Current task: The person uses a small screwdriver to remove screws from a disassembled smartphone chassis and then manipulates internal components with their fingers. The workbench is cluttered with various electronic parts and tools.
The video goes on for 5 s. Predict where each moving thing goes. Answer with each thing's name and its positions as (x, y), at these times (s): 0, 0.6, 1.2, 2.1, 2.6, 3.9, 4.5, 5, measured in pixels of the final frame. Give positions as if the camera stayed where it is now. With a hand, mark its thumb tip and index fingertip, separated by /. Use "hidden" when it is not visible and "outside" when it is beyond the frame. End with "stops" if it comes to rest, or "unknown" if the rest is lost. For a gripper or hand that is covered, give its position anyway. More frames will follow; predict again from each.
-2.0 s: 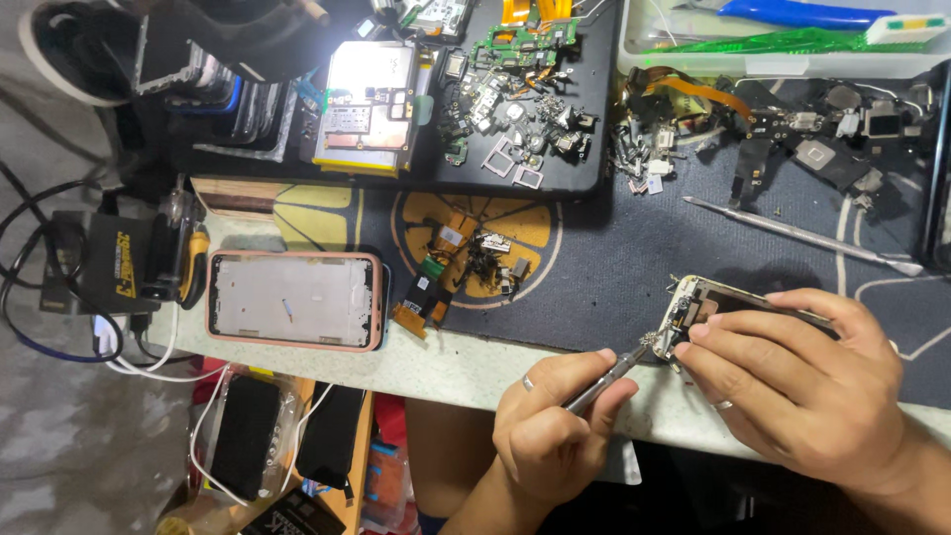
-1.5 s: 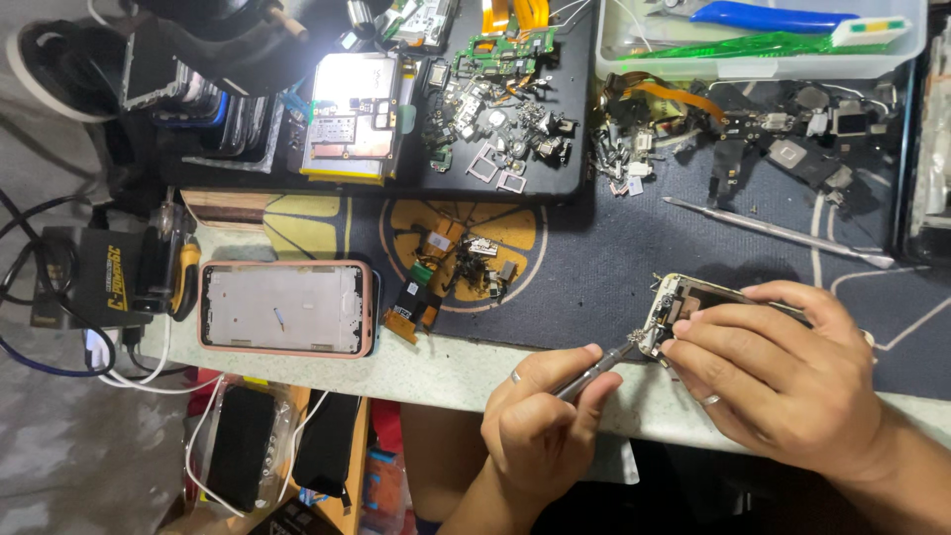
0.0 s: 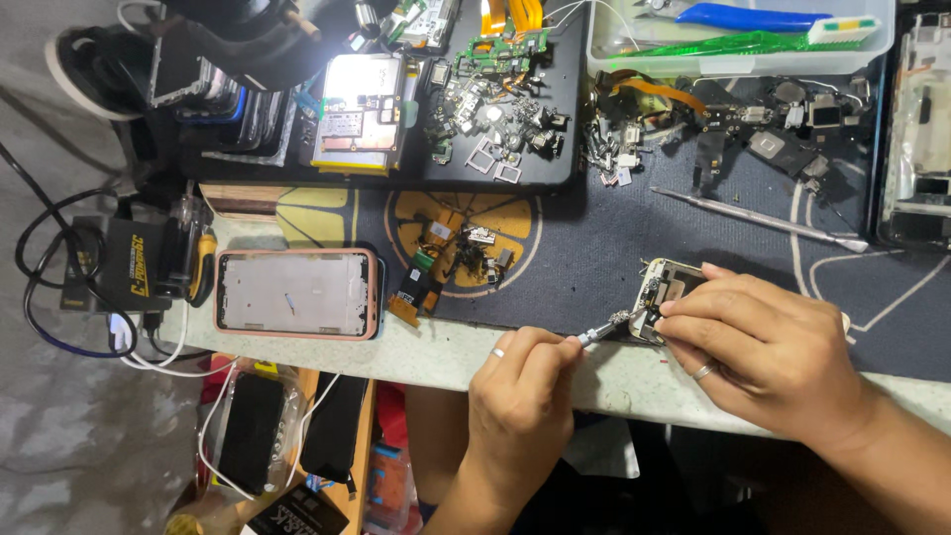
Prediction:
small silver screwdriver: (591, 336) (592, 330) (589, 335) (604, 348) (614, 347) (599, 336) (580, 332) (633, 274)
small black flex cable component: (654, 305) (654, 305) (654, 305) (654, 305) (654, 305) (654, 305) (711, 275) (760, 249)
left hand: (572, 350)/(570, 349) (580, 362)/(582, 342) (571, 347)/(571, 349) (592, 367)/(592, 369) (603, 384)/(601, 374) (592, 361)/(584, 360) (575, 348)/(560, 354) (617, 307)/(602, 293)
right hand: (668, 344)/(668, 318) (670, 337)/(668, 314) (672, 333)/(672, 313) (672, 331)/(675, 314) (676, 335)/(677, 314) (679, 335)/(683, 316) (709, 354)/(681, 314) (805, 247)/(788, 212)

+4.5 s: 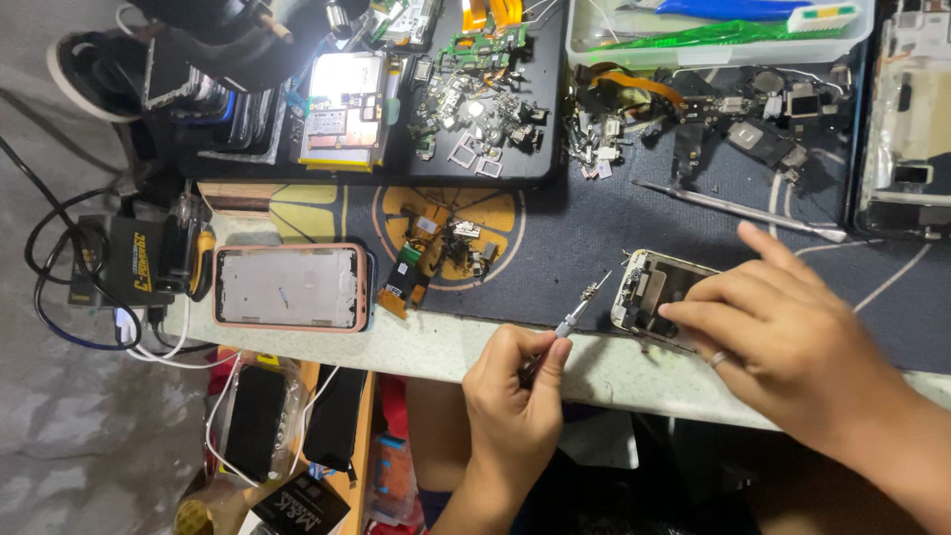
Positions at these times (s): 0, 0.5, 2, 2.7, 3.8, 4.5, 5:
small silver screwdriver: (568, 324) (614, 266) (743, 128) (742, 150) (748, 164) (754, 167) (757, 163)
small black flex cable component: (700, 265) (750, 242) (790, 166) (772, 182) stops
left hand: (563, 339)/(548, 345) (600, 298)/(585, 285) (752, 160)/(763, 131) (749, 186)/(750, 169) (752, 193)/(749, 184) (753, 194)/(747, 187) (753, 191)/(751, 179)
right hand: (695, 345)/(667, 305) (788, 238)/(771, 203) (815, 183)/(847, 121) (796, 202)/(811, 144) (799, 216)/(830, 148) (809, 207)/(845, 138) (810, 206)/(847, 134)

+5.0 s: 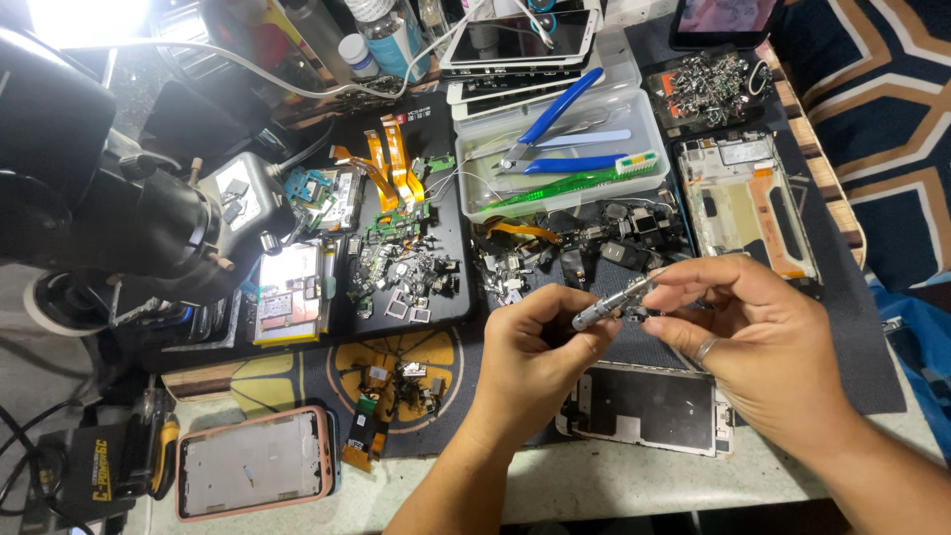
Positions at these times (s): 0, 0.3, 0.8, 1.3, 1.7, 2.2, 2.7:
small silver screwdriver: (606, 306) (618, 309) (610, 308) (605, 297) (593, 290) (615, 307) (602, 299)
left hand: (610, 328)/(606, 318) (623, 331)/(619, 307) (616, 329)/(615, 313) (616, 319)/(612, 308) (607, 311)/(606, 311) (623, 323)/(614, 299) (607, 323)/(609, 311)
right hand: (659, 329)/(662, 274) (654, 334)/(653, 280) (654, 326)/(655, 281) (660, 320)/(662, 276) (657, 323)/(656, 287) (658, 318)/(658, 284) (642, 326)/(637, 269)

